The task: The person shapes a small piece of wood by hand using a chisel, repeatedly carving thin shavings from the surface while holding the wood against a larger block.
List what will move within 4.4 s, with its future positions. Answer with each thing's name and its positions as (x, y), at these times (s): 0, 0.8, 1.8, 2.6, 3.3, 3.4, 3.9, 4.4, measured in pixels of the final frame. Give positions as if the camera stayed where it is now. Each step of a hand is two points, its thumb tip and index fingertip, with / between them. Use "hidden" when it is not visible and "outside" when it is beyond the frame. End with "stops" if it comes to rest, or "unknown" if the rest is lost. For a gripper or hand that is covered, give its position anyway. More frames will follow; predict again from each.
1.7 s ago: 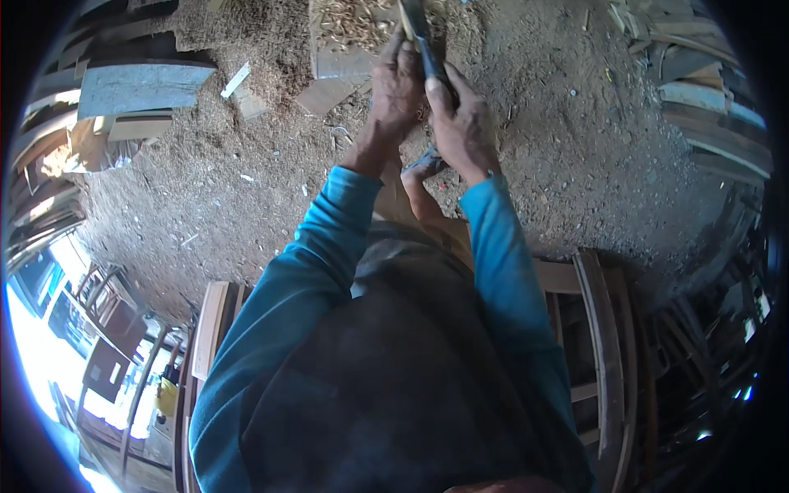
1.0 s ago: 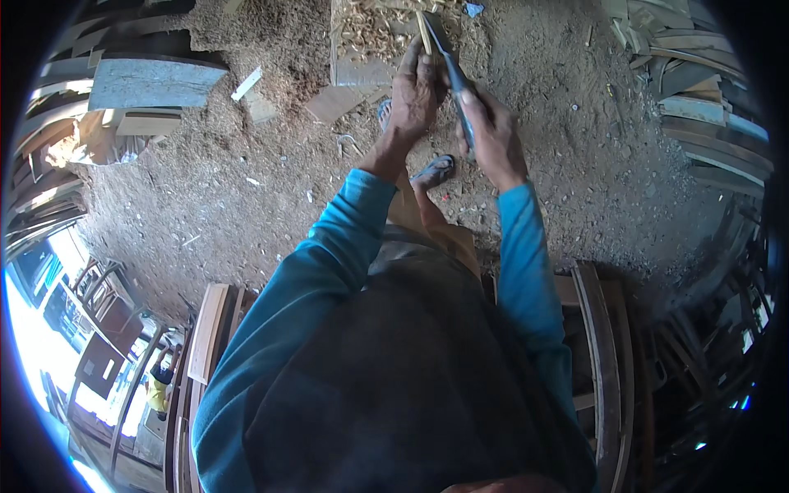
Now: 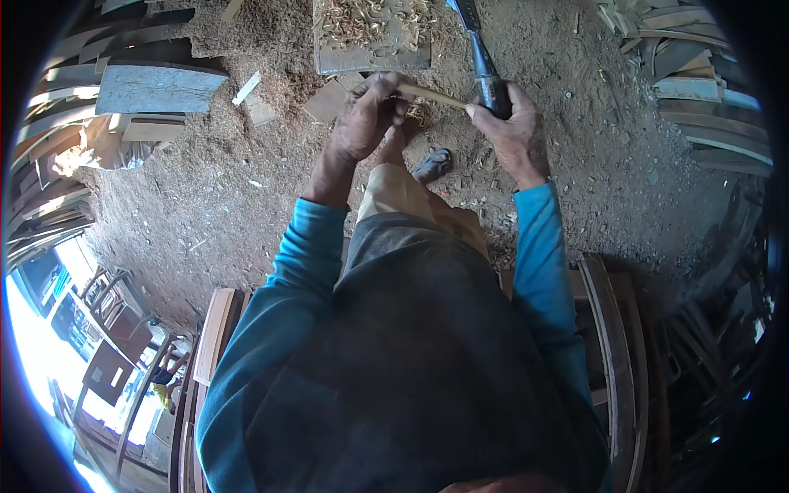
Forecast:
wide chisel with dark handle: (481, 55) (449, 91) (429, 73) (432, 89) (429, 86) (427, 64) (426, 53) (446, 91)
small pale wooden stick: (433, 95) (403, 26) (409, 24) (409, 25) (409, 23) (409, 28) (411, 36) (409, 30)
left hand: (391, 78)/(411, 84) (402, 50)/(407, 45) (408, 54)/(412, 48) (412, 55)/(416, 50) (416, 64)/(412, 52) (416, 63)/(414, 53) (419, 60)/(415, 51) (410, 54)/(411, 44)
right hand: (471, 107)/(483, 102) (453, 128)/(465, 102) (431, 110)/(441, 84) (434, 113)/(445, 90) (431, 113)/(443, 89) (427, 89)/(440, 67) (430, 81)/(440, 58) (449, 122)/(461, 99)

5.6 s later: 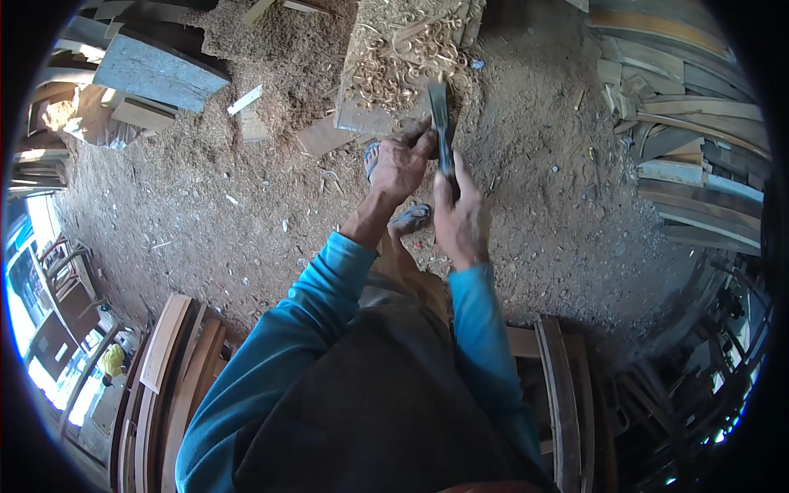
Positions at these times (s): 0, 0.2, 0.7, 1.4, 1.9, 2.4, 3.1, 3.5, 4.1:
wide chisel with dark handle: (444, 143) (440, 169) (442, 147) (449, 145) (482, 197) (590, 198) (662, 97) (654, 91) hidden
small pale wooden stick: (434, 108) (435, 99) (430, 107) (431, 113) (443, 148) (539, 206) (646, 149) outside hidden
left hand: (430, 134)/(432, 118) (427, 133)/(430, 121) (422, 131)/(428, 121) (426, 132)/(430, 119) (419, 176)/(424, 174) (534, 189)/(535, 187) (627, 156)/(634, 137) outside outside
right hand: (441, 176)/(455, 151) (440, 196)/(454, 172) (440, 184)/(454, 160) (442, 180)/(457, 158) (469, 230)/(469, 229) (568, 222)/(561, 218) (658, 132)/(652, 125) (657, 114)/(652, 121) (627, 163)/(627, 176)

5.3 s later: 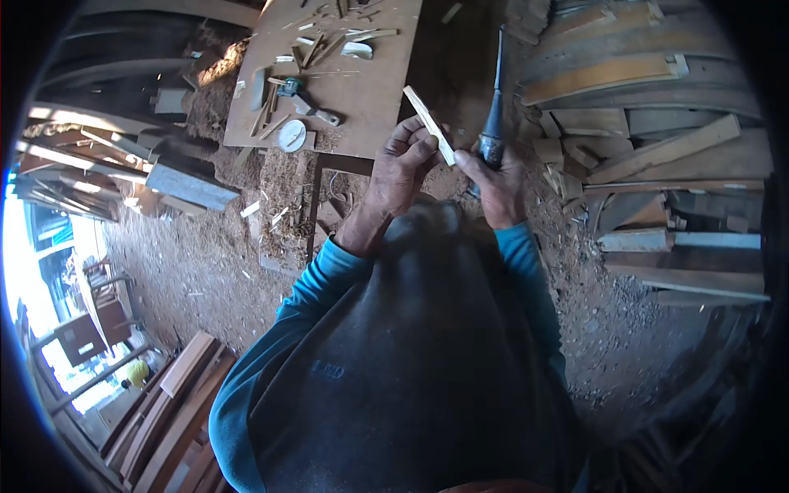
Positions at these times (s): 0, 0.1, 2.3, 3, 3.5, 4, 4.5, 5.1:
wide chisel with dark handle: (496, 108) (498, 123) (317, 316) (301, 298) (304, 299) (303, 289) (301, 268) (309, 295)
small pale wooden stick: (429, 124) (435, 137) (271, 282) (294, 252) (293, 254) (291, 253) (292, 258) (284, 258)
left hand: (428, 138)/(432, 122) (435, 152)/(440, 134) (289, 291)/(294, 285) (302, 261)/(309, 251) (303, 265)/(308, 254) (302, 266)/(308, 255) (303, 266)/(309, 256) (294, 266)/(306, 261)
right hand: (465, 154)/(474, 153) (461, 166)/(470, 164) (316, 341)/(324, 328) (300, 322)/(308, 307) (304, 321)/(309, 306) (301, 312)/(307, 297) (300, 292)/(308, 277) (305, 317)/(316, 303)

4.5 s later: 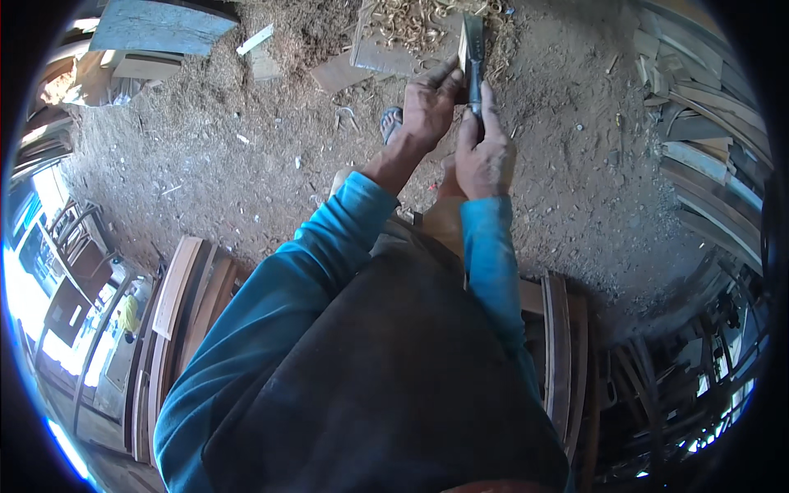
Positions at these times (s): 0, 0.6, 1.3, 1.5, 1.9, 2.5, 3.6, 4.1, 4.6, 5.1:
wide chisel with dark handle: (475, 76) (493, 131) (469, 132) (469, 119) (468, 136) (476, 94) (476, 123) (471, 119) (473, 107) (480, 116)
small pale wooden stick: (464, 52) (463, 44) (467, 42) (465, 42) (468, 44) (462, 44) (463, 44) (470, 43) (469, 38) (468, 36)
right hand: (470, 124)/(486, 95) (484, 174)/(501, 147) (460, 170)/(479, 142) (458, 162)/(477, 134) (461, 169)/(479, 138) (470, 134)/(488, 104) (471, 161)/(488, 132) (462, 162)/(479, 133) (465, 142)/(482, 114) (475, 146)/(492, 113)

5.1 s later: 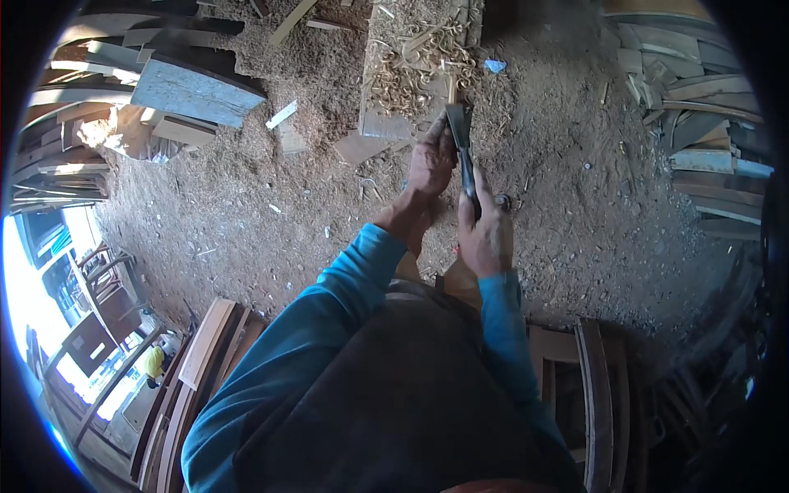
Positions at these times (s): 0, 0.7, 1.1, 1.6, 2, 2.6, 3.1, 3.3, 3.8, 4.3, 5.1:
wide chisel with dark handle: (466, 163) (471, 128) (469, 182) (462, 149) (466, 167) (463, 153) (462, 156) (466, 148) (461, 164) (464, 149) (480, 148)
small pale wooden stick: (451, 96) (450, 104) (450, 102) (449, 107) (445, 95) (448, 89) (448, 92) (451, 97) (449, 97) (449, 106) (440, 123)
left hand: (449, 131)/(449, 114) (457, 130)/(451, 113) (450, 130)/(448, 117) (449, 123)/(450, 107) (445, 127)/(445, 114) (447, 125)/(446, 106) (451, 134)/(449, 110) (452, 134)/(448, 111) (451, 138)/(447, 109) (449, 134)/(452, 116) (447, 163)/(461, 156)
right hand: (465, 190)/(476, 158) (477, 160)/(488, 133) (469, 219)/(482, 192) (458, 177)/(473, 150) (467, 195)/(479, 165) (459, 183)/(474, 154) (462, 191)/(474, 157) (465, 180)/(476, 150) (458, 192)/(469, 165) (465, 183)/(477, 153) (460, 181)/(463, 177)

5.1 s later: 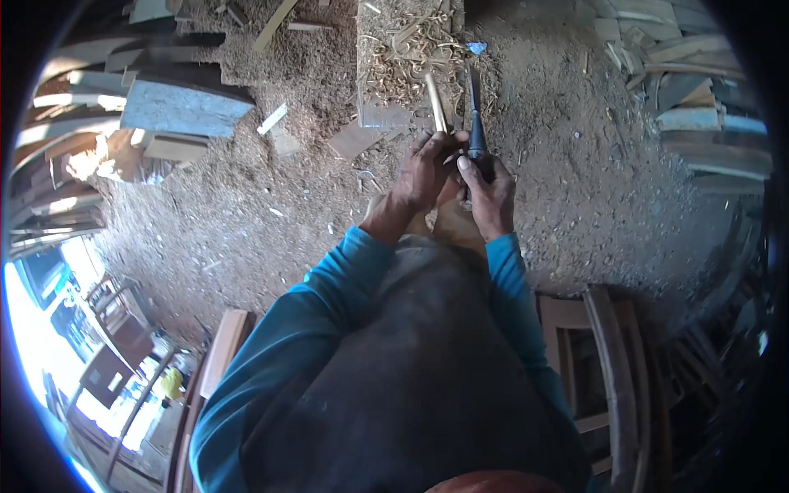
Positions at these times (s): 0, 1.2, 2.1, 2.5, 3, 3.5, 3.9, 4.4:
wide chisel with dark handle: (477, 126) (521, 89) (470, 153) (467, 158) (460, 134) (469, 132) (470, 142) (479, 153)
small pale wooden stick: (436, 106) (439, 105) (446, 82) (447, 85) (444, 88) (436, 89) (440, 74) (444, 93)
left hand: (448, 143)/(459, 135) (427, 138)/(435, 135) (443, 107)/(448, 98) (446, 114)/(451, 104) (445, 114)/(448, 107) (445, 112)/(448, 107) (445, 100)/(450, 96) (447, 119)/(446, 110)
right hand: (463, 158)/(464, 154) (512, 141)/(524, 130) (474, 196)/(484, 171) (471, 193)/(482, 164) (466, 168)/(476, 146) (474, 163)/(484, 142) (472, 173)/(480, 151) (480, 190)/(489, 168)

